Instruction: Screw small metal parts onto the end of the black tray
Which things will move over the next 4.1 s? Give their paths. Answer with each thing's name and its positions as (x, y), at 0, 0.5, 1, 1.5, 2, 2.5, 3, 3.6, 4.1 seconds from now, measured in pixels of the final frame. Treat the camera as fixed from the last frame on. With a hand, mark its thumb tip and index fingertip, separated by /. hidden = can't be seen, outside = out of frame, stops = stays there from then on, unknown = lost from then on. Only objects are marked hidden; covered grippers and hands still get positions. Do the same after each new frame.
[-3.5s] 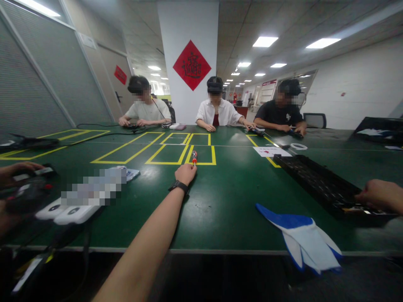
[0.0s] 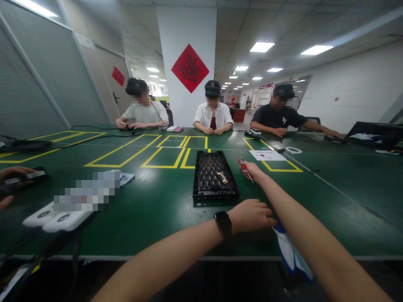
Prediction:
small brass metal part: (222, 178) (222, 178) (216, 181) (209, 186) stops
left hand: (269, 224)/(276, 224) (220, 169)/(221, 165) (198, 169)/(203, 162) (199, 170)/(202, 162) (199, 169)/(201, 162) (199, 169)/(202, 161) (199, 169)/(202, 162) (199, 169)/(203, 166) (199, 168)/(203, 166)
right hand: (242, 163)/(241, 167) (233, 167)/(238, 166) unknown

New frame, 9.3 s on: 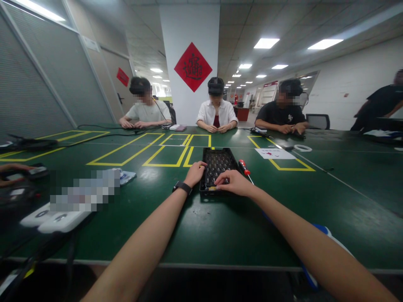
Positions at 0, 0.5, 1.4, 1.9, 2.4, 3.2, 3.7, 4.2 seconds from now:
left hand: (202, 166)/(207, 166) (210, 169)/(212, 170) (203, 168)/(204, 160) stops

